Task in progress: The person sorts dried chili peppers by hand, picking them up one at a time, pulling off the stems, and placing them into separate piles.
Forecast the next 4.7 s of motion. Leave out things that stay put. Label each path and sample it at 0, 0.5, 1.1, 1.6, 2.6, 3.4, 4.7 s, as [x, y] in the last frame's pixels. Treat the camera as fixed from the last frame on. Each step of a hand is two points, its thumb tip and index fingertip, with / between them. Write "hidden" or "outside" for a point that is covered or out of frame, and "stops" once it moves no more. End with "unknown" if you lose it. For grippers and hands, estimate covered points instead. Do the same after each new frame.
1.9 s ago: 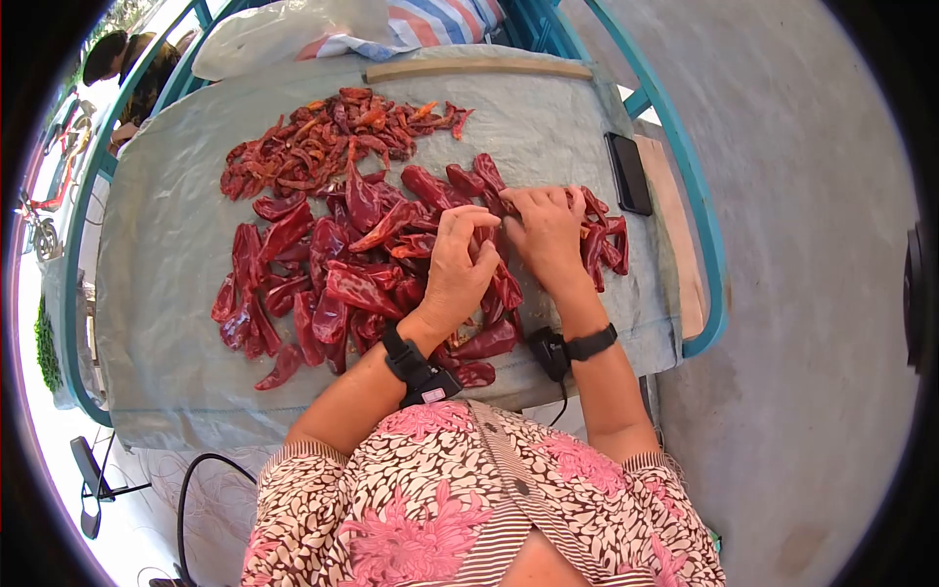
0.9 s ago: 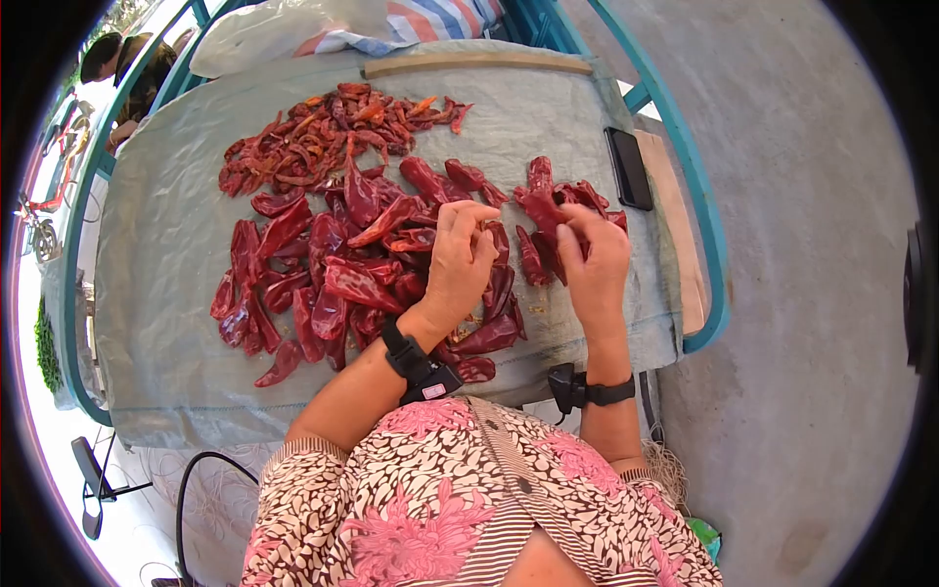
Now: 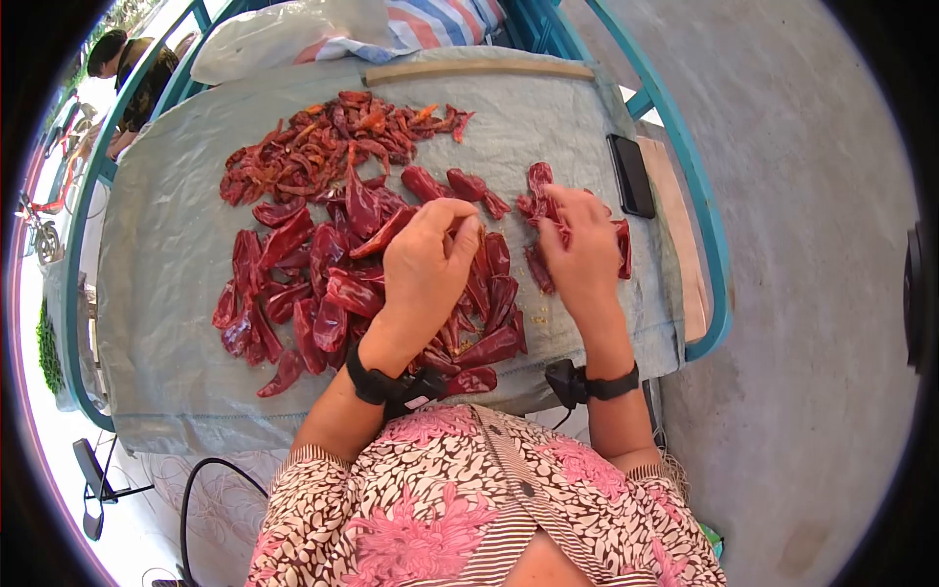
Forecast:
short dark red chili: [465, 185] [463, 185] [472, 184] [482, 192] [500, 164] stops
large dark red chili: [423, 185] [423, 185] [423, 185] [423, 185] [440, 202] [489, 175] [519, 184]
red chili with orange patch: hidden hidden [477, 271] [477, 271] [477, 271] [477, 271] [491, 245]
left hand: [473, 225]/[470, 214] [454, 247]/[451, 222] [451, 242]/[445, 228] [455, 237]/[452, 204] [423, 216]/[423, 182] [434, 225]/[437, 200] [458, 231]/[460, 206]
right hand: [548, 222]/[551, 191] [489, 207]/[480, 180] [564, 210]/[556, 193] [496, 201]/[498, 187] [549, 179]/[556, 156] [509, 200]/[506, 165] [500, 262]/[507, 235]

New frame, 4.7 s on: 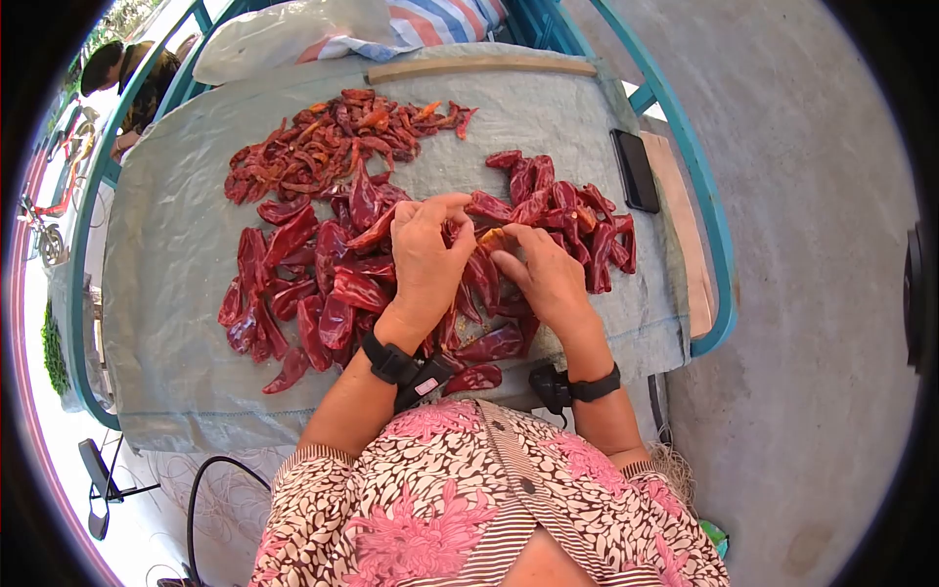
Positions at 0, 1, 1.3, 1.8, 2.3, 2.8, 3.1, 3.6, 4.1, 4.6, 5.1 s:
red chili with orange patch: [496, 239] [541, 205] stops
long pointed red chili: hidden hidden [463, 227] [440, 187] [459, 199] [497, 223] [517, 173] [530, 157] stops
broad red dried chili: hidden [485, 255] [487, 252] [481, 249] [507, 200] [488, 202] stops
wide maroon dried chili: [493, 345] [493, 345] [493, 345] [493, 345] [493, 345] [493, 345] [493, 345] [493, 345] [493, 345] [501, 341] [532, 271]
left hand: [462, 226]/[464, 201] [451, 244]/[460, 235] [439, 223]/[448, 206] [429, 210]/[415, 183] [441, 210]/[426, 184] [478, 234]/[483, 216] [464, 241]/[472, 213] [468, 245]/[478, 224] [488, 228]/[494, 216] [380, 197]/[385, 183] [473, 374]/[481, 346]
right hand: [504, 257]/[511, 229] [500, 272]/[505, 227] [488, 280]/[494, 228] [482, 275]/[491, 224] [515, 229]/[534, 182] [510, 236]/[504, 194] [551, 222]/[551, 184] [535, 314]/[514, 287] [541, 311]/[533, 276] [524, 343]/[526, 320] [568, 259]/[569, 220]

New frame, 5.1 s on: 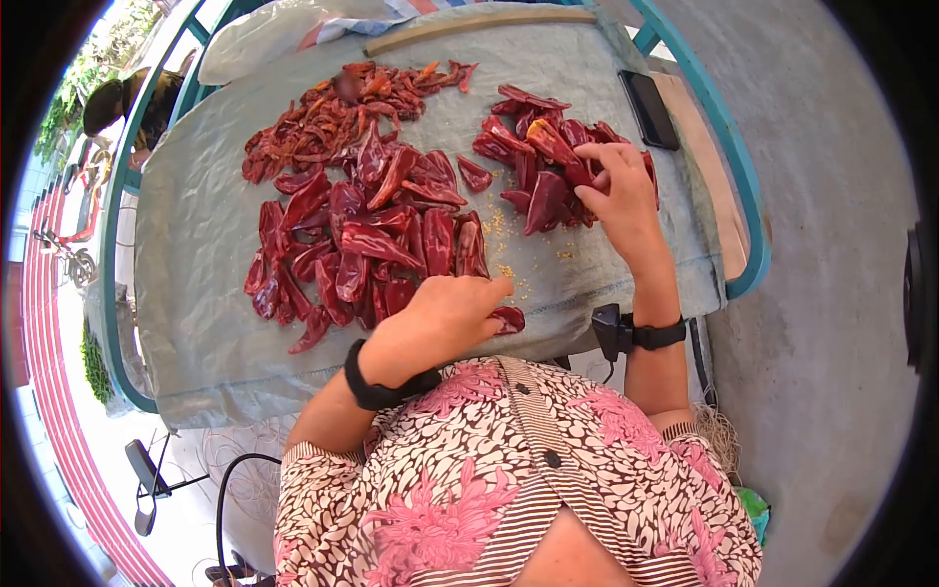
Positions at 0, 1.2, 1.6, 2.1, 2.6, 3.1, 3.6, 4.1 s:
stubby red dried chili: [505, 318] [471, 301] stops
slender red dried chili: [439, 242] [445, 222] [431, 252] [508, 202] [521, 220] hidden hidden hidden
long maroon dried chili: [471, 247] [475, 241] [468, 236] [572, 192] [572, 218] hidden hidden hidden
left hand: [494, 322]/[501, 292] [445, 246]/[427, 204] [404, 201]/[372, 169] [504, 222]/[494, 192] [491, 234]/[494, 192] [425, 203]/[431, 182] [432, 184]/[424, 166] [476, 224]/[474, 207]
right hand: [584, 194]/[579, 152] [490, 259]/[487, 211] [479, 257]/[469, 200] [568, 208]/[588, 171] [571, 193]/[581, 169] [479, 182]/[474, 166] [518, 155]/[513, 131] [490, 155]/[486, 127]

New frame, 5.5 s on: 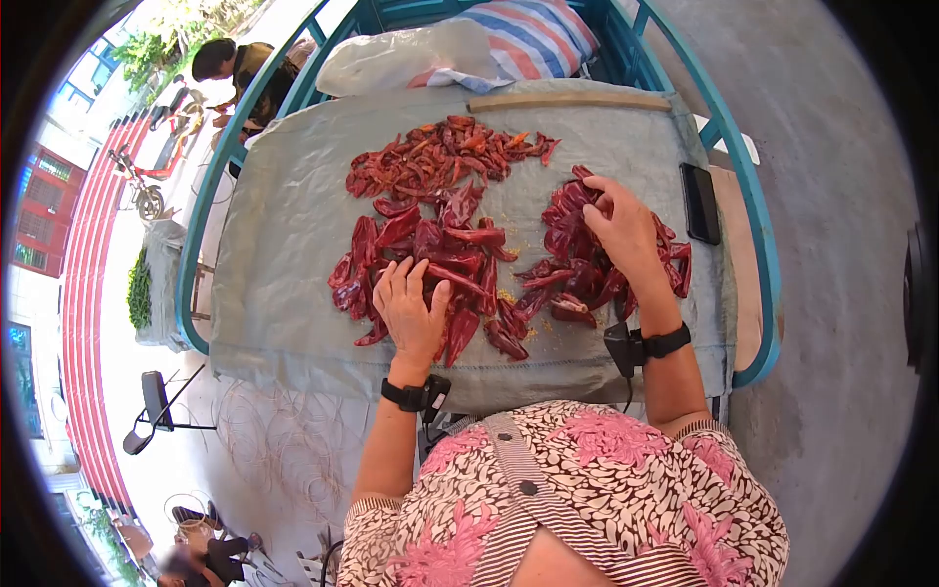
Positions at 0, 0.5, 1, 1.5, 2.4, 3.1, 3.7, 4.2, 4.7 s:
narrow red dried chili: [477, 235] [477, 235] [489, 243] [497, 237] hidden hidden hidden hidden hidden
crinkled red dried chili: [462, 205] [462, 205] [462, 205] [462, 205] [458, 210] [558, 182] hidden hidden hidden
tapered dark red chili: hidden hidden hidden hidden hidden [451, 220] [446, 209] [453, 208] [513, 192]
left hand: [445, 282]/[421, 262] [443, 286]/[427, 269] [443, 285]/[427, 271] [447, 283]/[429, 269] [450, 280]/[430, 270] [449, 280]/[430, 271] [428, 257]/[416, 256] [363, 259]/[336, 248] [346, 263]/[356, 260]
right hand: [590, 211]/[590, 185] [532, 237]/[528, 211] [511, 247]/[501, 227] [512, 248]/[504, 224] [477, 212]/[450, 193] [550, 202]/[570, 181] [457, 229]/[476, 195] [461, 231]/[473, 206] [530, 212]/[533, 193]

